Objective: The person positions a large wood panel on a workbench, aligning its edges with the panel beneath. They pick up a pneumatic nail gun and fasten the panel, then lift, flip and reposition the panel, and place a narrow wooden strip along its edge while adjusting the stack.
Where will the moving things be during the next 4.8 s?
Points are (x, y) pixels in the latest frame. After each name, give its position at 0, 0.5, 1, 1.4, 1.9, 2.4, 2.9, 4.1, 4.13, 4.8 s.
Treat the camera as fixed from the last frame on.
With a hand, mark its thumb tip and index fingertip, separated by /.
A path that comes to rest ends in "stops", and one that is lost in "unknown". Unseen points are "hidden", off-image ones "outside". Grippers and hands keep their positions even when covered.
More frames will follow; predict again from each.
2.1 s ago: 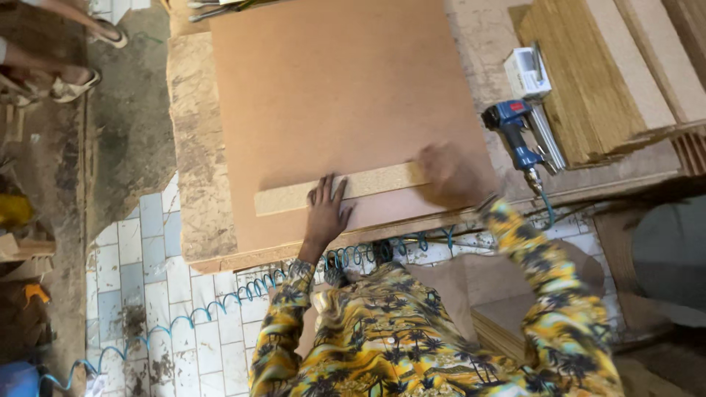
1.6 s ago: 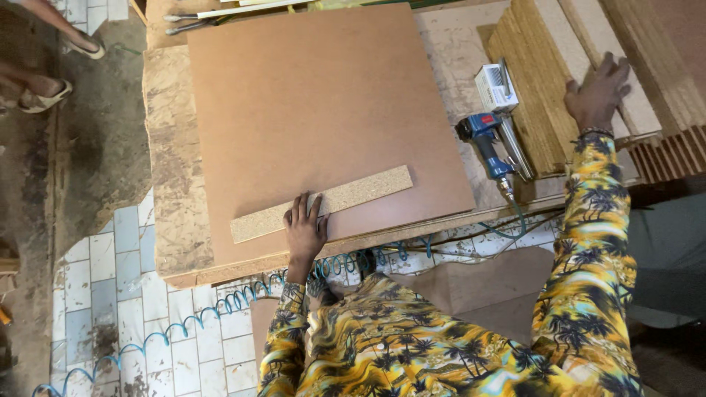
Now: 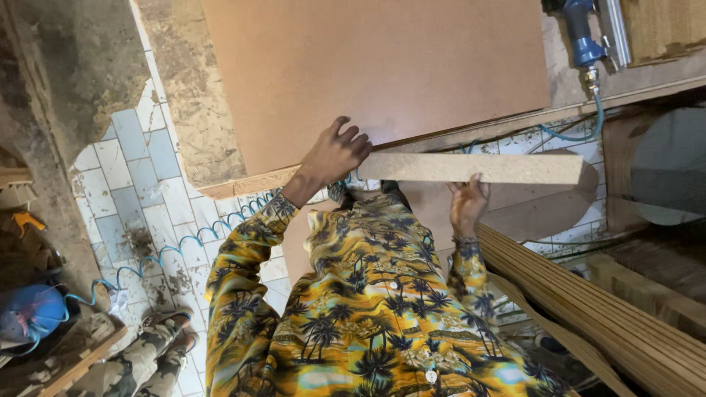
large brown wood panel: (381, 68) (373, 68) (378, 62) (377, 54) (386, 46) (384, 47) (390, 54) (395, 67) stops
narrow chipboard strip: (469, 169) (425, 140) (423, 144) (425, 142) (417, 143) (410, 150) (408, 150) hidden hidden hidden
left hand: (358, 153)/(364, 143) (363, 150)/(364, 144) (323, 165)/(328, 138) (366, 147)/(378, 128) (367, 150)/(381, 134) (311, 175)/(314, 141) (308, 171)/(306, 143) (324, 162)/(315, 138) (325, 161)/(317, 137) (318, 165)/(311, 141)
right hand: (478, 172)/(476, 168) (426, 137)/(421, 143) (512, 142)/(523, 138) (501, 138)/(515, 139) (492, 126)/(507, 125) (498, 136)/(530, 100) (501, 126)/(526, 90) (517, 115)/(526, 88) (517, 115)/(527, 88) (506, 120)/(525, 93)

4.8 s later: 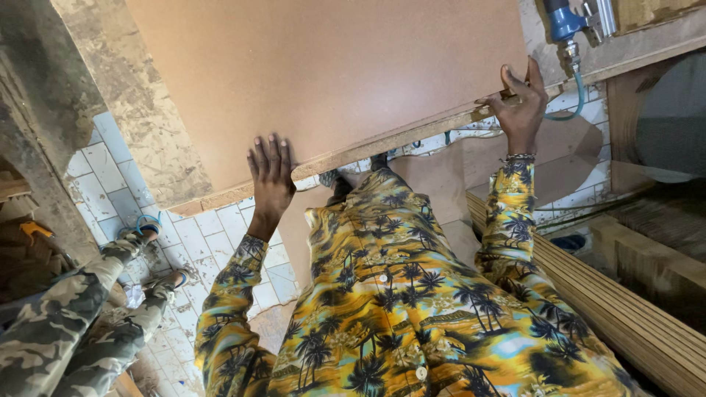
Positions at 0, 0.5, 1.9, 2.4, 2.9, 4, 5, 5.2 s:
large brown wood panel: (336, 68) (343, 63) (378, 73) (340, 78) (342, 78) (361, 52) (337, 66) (338, 67)
left hand: (292, 165)/(282, 141) (311, 162)/(286, 138) (377, 135)/(376, 107) (347, 149)/(364, 117) (351, 141)/(365, 116) (285, 166)/(281, 163) (267, 171)/(270, 168) (269, 171)/(268, 166)
right hand: (487, 99)/(506, 68) (487, 95)/(509, 66) (499, 90)/(502, 86) (492, 93)/(528, 68) (482, 89)/(520, 48) (498, 82)/(516, 72) (488, 90)/(513, 47) (486, 89)/(514, 47)

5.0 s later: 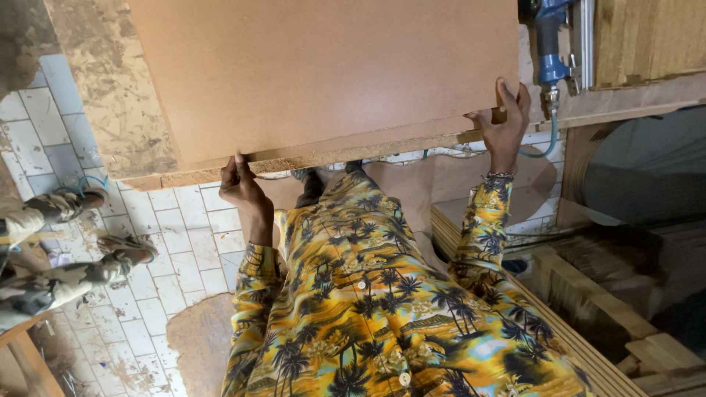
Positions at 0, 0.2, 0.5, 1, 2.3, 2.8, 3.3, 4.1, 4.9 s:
large brown wood panel: (331, 62) (332, 64) (333, 66) (337, 70) (338, 69) (338, 73) (337, 71) (341, 76) (360, 57)
left hand: (240, 156)/(243, 152) (242, 156)/(242, 150) (245, 156)/(240, 149) (246, 154)/(246, 151) (295, 145)/(303, 118) (306, 144)/(300, 117) (305, 143)/(298, 119) (298, 144)/(302, 116) (304, 144)/(306, 111)
right hand: (471, 115)/(501, 80) (470, 114)/(501, 80) (471, 113)/(501, 79) (467, 112)/(502, 79) (474, 110)/(483, 96) (470, 114)/(479, 99) (470, 116)/(482, 91) (479, 113)/(487, 90) (515, 80)/(528, 63)

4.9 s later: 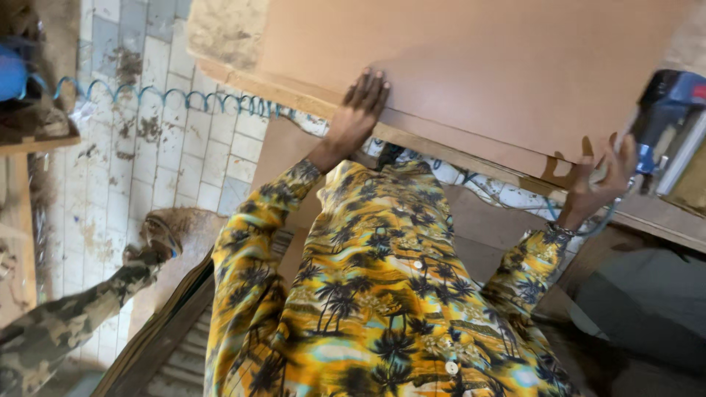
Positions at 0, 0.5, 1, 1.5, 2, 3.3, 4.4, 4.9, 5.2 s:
large brown wood panel: (469, 55) (434, 64) (434, 64) (434, 64) (434, 64) (434, 64) outside outside outside
blue pneumatic nail gun: (660, 116) (684, 113) (507, 165) (493, 155) (455, 138) (663, 114) (679, 118) stops
left hand: (365, 112)/(385, 82) (362, 112)/(369, 85) (395, 121)/(384, 95) (417, 131)/(398, 104) (412, 129)/(403, 104) (419, 111)/(400, 83) (327, 3)/(322, 30) (337, 141)/(344, 139) (445, 236)/(446, 241)
right hand: (592, 151)/(613, 142) (644, 127)/(685, 108) (517, 183)/(505, 195) (520, 183)/(492, 196) (484, 165)/(461, 175) (651, 110)/(654, 125) (460, 119)/(426, 123) (495, 114)/(491, 88) (674, 43)/(658, 31)

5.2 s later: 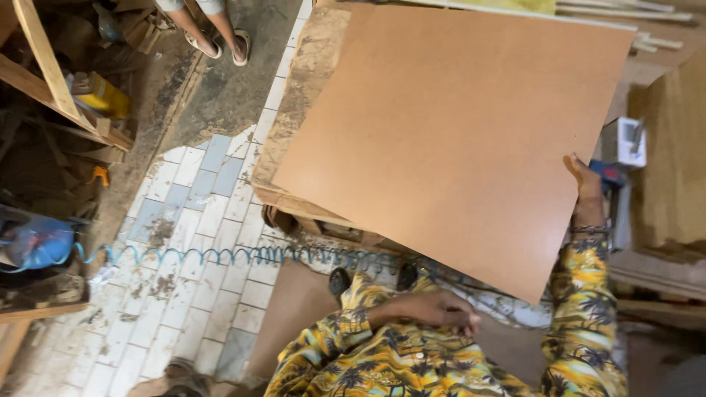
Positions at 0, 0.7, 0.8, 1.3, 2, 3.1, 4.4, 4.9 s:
large brown wood panel: (458, 138) (455, 129) (450, 124) (450, 111) (442, 147) (444, 149) (438, 119) (438, 119)
narrow chipboard strip: hidden hidden hidden hidden hidden hidden outside (485, 158)
left hand: (472, 316)/(474, 324) (330, 201)/(300, 162) (328, 205)/(299, 161) (325, 199)/(299, 166) (326, 201)/(301, 175) (344, 211)/(313, 175) (336, 204)/(314, 184) outside
right hand: (572, 151)/(560, 149) (539, 170)/(548, 167) (538, 162)/(545, 155) (534, 152)/(542, 143) (540, 150)/(541, 145) (540, 146)/(543, 138) outside (556, 194)/(568, 175)

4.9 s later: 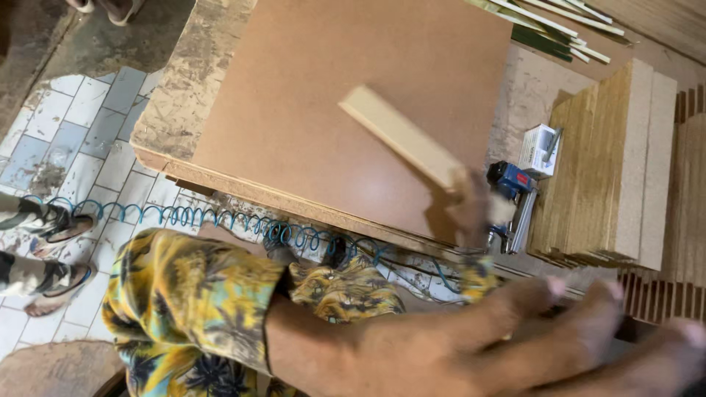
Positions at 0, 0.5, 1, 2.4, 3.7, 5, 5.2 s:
large brown wood panel: (359, 97) (359, 97) (359, 97) (355, 146) (353, 124) (356, 135) (359, 132)
narrow chipboard strip: (413, 146) (359, 156) (352, 184) (369, 263) (344, 216) (352, 217) (379, 225)
left hand: (562, 392)/(617, 364) (484, 390)/(547, 377) (337, 197)/(355, 158) (296, 192)/(303, 166) (256, 184)/(278, 164) (275, 198)/(289, 163) (310, 210)/(310, 157)
right hand: (472, 192)/(485, 175) (384, 193)/(387, 180) (390, 227)/(393, 223) (380, 273)/(375, 272) (425, 236)/(448, 235) (432, 232)/(449, 231) (499, 224)/(509, 227)

